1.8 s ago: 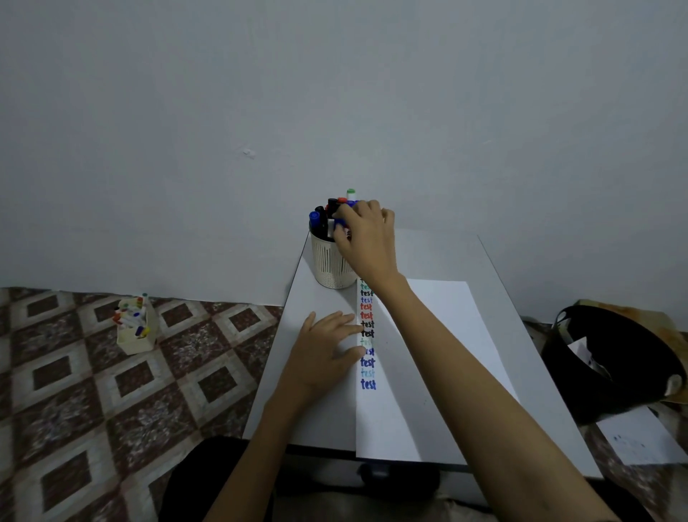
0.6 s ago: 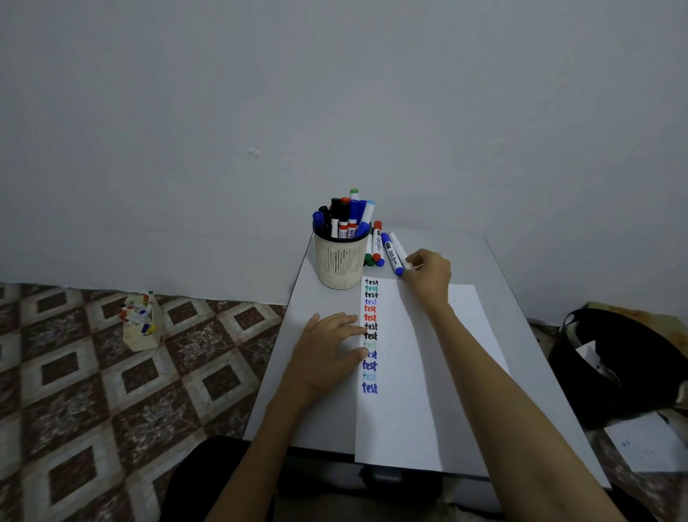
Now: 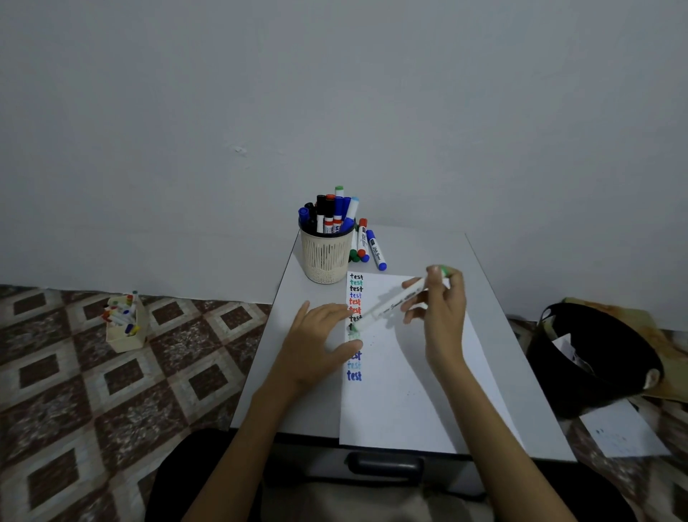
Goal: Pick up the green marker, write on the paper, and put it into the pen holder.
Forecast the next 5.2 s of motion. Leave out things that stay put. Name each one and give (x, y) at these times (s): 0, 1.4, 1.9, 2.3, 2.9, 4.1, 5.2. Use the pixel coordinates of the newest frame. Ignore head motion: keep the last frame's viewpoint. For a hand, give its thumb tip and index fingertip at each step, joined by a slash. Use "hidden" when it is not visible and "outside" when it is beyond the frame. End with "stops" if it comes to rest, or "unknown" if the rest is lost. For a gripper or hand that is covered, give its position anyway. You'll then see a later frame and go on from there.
white marker with green ends: (398, 300) (403, 344) (400, 345) (399, 347) (402, 348) (405, 345) (408, 332)
left hand: (360, 340)/(351, 311) (350, 342)/(345, 332) (349, 342)/(345, 330) (349, 341)/(344, 329) (350, 341)/(344, 329) (350, 340)/(344, 329) (335, 333)/(337, 310)
right hand: (436, 269)/(426, 273) (352, 351)/(375, 358) (351, 357)/(368, 359) (355, 357)/(370, 360) (357, 358)/(373, 363) (365, 359)/(375, 360) (401, 326)/(407, 326)

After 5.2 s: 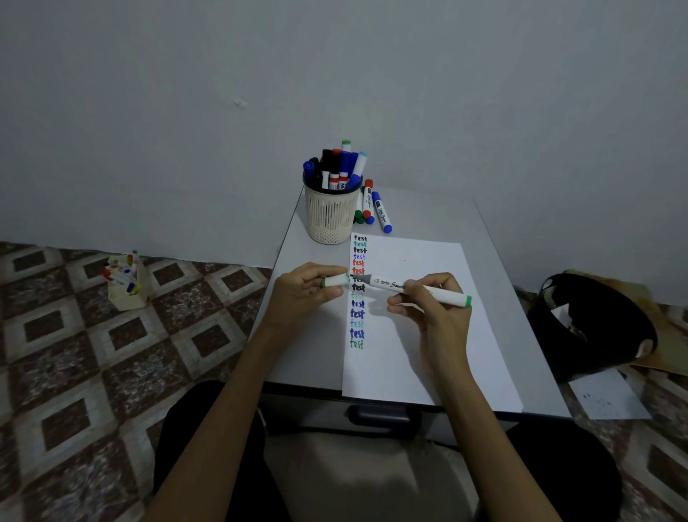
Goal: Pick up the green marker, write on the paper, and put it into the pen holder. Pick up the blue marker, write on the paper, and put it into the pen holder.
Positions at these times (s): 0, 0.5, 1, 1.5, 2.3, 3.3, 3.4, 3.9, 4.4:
white marker with green ends: (414, 291) (381, 292) (374, 299) (373, 262) (335, 168) (347, 174) stops
blue marker: (382, 212) (382, 212) (382, 212) (382, 212) hidden (426, 227) (414, 245) (366, 276) (371, 271)
left hand: (339, 291)/(341, 269) (341, 298)/(345, 278) (345, 295)/(344, 276) (346, 288)/(335, 244) (354, 295)/(351, 277) (356, 286)/(348, 260) (359, 283)/(344, 251) (355, 286)/(350, 284) (356, 287)/(354, 278)
right hand: (407, 285)/(413, 285) (394, 294)/(402, 292) (386, 295)/(383, 295) (373, 264)/(370, 263) (346, 175)/(341, 152) (462, 209)/(451, 218) (453, 226)/(441, 234) (354, 274)/(355, 276) (358, 267)/(361, 268)

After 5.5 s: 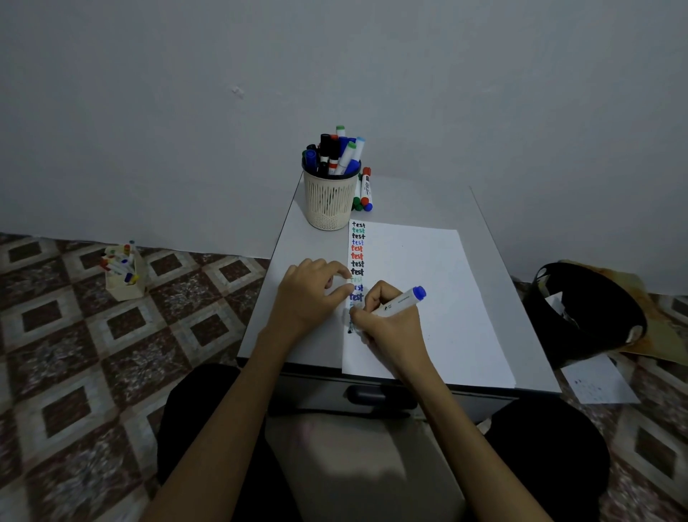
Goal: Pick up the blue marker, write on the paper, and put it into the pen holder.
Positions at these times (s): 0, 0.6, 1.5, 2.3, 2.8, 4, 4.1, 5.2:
blue marker: (392, 307) (392, 307) (398, 307) (405, 304) (406, 266) (362, 273) (362, 274) (377, 149)
left hand: (351, 281)/(346, 276) (351, 281)/(347, 278) (352, 281)/(346, 277) (342, 278)/(346, 276) (343, 275)/(334, 251) (335, 275)/(337, 259) (335, 276)/(338, 259) (345, 274)/(346, 251)
right hand: (352, 312)/(369, 314) (354, 318)/(370, 318) (360, 317)/(376, 318) (364, 312)/(382, 313) (407, 267)/(399, 255) (370, 272)/(364, 272) (370, 271)/(364, 272) (378, 139)/(403, 94)

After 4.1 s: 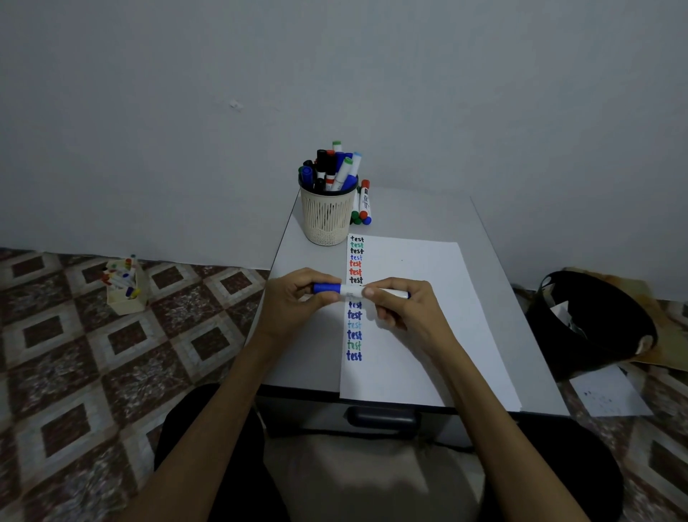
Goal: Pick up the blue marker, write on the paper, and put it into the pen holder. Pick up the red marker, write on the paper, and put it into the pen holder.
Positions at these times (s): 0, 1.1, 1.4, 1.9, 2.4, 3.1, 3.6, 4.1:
blue marker: (360, 291) (374, 164) (348, 152) (340, 184) stops
red marker: (364, 199) (364, 199) (364, 199) (364, 199) (366, 188) (410, 196) (367, 264) (366, 261)
left hand: (333, 294)/(335, 277) (343, 292)/(344, 267) (343, 291)/(346, 271) (347, 294)/(346, 272) (347, 293)/(346, 270) (349, 293)/(346, 271) (352, 287)/(355, 276) (345, 283)/(344, 289)
right hand: (368, 289)/(362, 290) (373, 156)/(398, 111) (346, 144)/(353, 110) (384, 199)/(378, 169) (346, 220)/(343, 208) (404, 202)/(408, 194) (337, 267)/(358, 265) (342, 261)/(355, 261)

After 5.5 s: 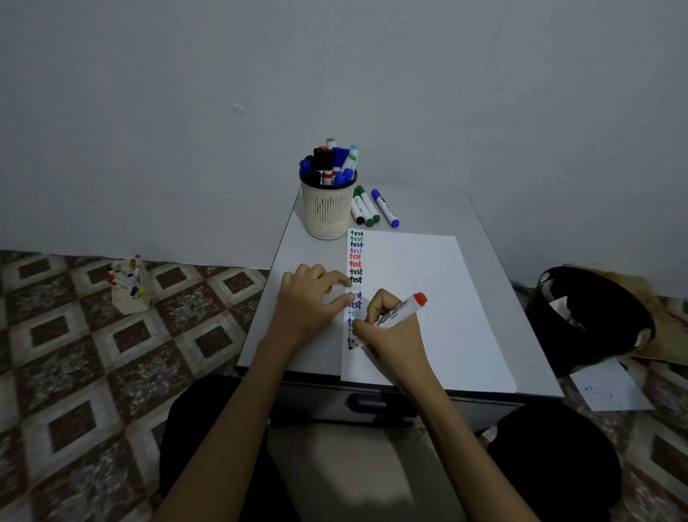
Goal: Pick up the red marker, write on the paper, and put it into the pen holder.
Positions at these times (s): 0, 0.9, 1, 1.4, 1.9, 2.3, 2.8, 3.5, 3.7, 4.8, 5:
red marker: (396, 314) (387, 320) (389, 318) (392, 319) (394, 316) (398, 317) (409, 313) (377, 280) (367, 285) (375, 258) (381, 214)
left hand: (353, 292)/(347, 286) (353, 292)/(346, 285) (353, 293)/(346, 285) (353, 292)/(346, 284) (353, 292)/(346, 283) (354, 292)/(346, 284) (335, 286)/(347, 279) (343, 284)/(344, 267) (338, 287)/(341, 274) (331, 277)/(320, 254) (331, 276)/(319, 254)
right hand: (357, 326)/(373, 326) (353, 333)/(367, 331) (352, 333)/(369, 331) (355, 328)/(371, 329) (361, 328)/(375, 330) (366, 324)/(379, 326) (367, 316)/(387, 319) (390, 279)/(393, 273) (368, 290)/(369, 282) (374, 258)/(375, 251) (375, 214)/(384, 202)

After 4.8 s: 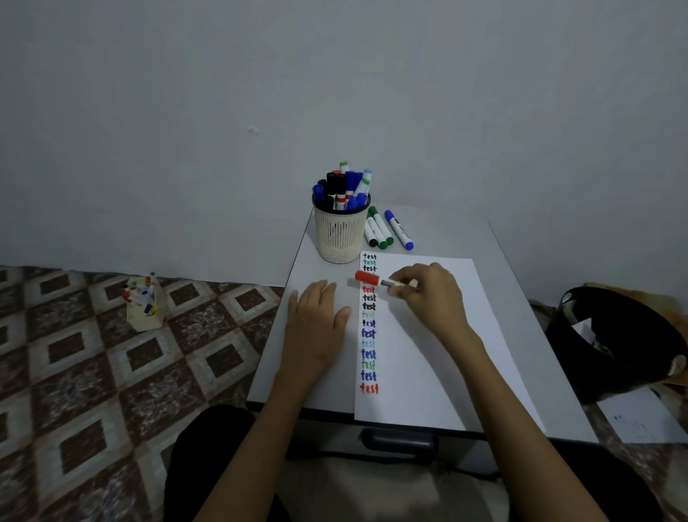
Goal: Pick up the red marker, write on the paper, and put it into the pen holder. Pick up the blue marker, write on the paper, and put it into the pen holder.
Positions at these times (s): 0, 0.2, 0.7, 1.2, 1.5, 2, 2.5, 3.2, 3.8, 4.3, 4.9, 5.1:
red marker: (389, 283) (396, 239) (351, 157) (338, 185) (333, 198) (345, 203) stops
blue marker: (399, 229) (399, 229) (399, 229) (399, 229) (399, 229) (397, 230) (421, 241) (383, 295) (416, 290) (401, 416) (436, 359) (421, 353)
left hand: (344, 303)/(332, 278) (344, 302)/(331, 279) (343, 302)/(331, 278) (343, 305)/(330, 283) (342, 305)/(330, 283) (344, 303)/(330, 281) (354, 299)/(337, 274) (360, 310)/(362, 305) (370, 318)/(363, 315) (356, 312)/(353, 303) (364, 320)/(356, 308) (367, 324)/(359, 311)
right hand: (389, 284)/(389, 276) (390, 239)/(398, 226) (347, 161)/(367, 113) (340, 190)/(342, 167) (335, 197)/(334, 189) (406, 241)/(402, 240) (441, 220)/(440, 225) (349, 305)/(360, 299) (376, 296)/(384, 294) (359, 441)/(362, 392) (402, 336)/(395, 321) (375, 345)/(385, 345)

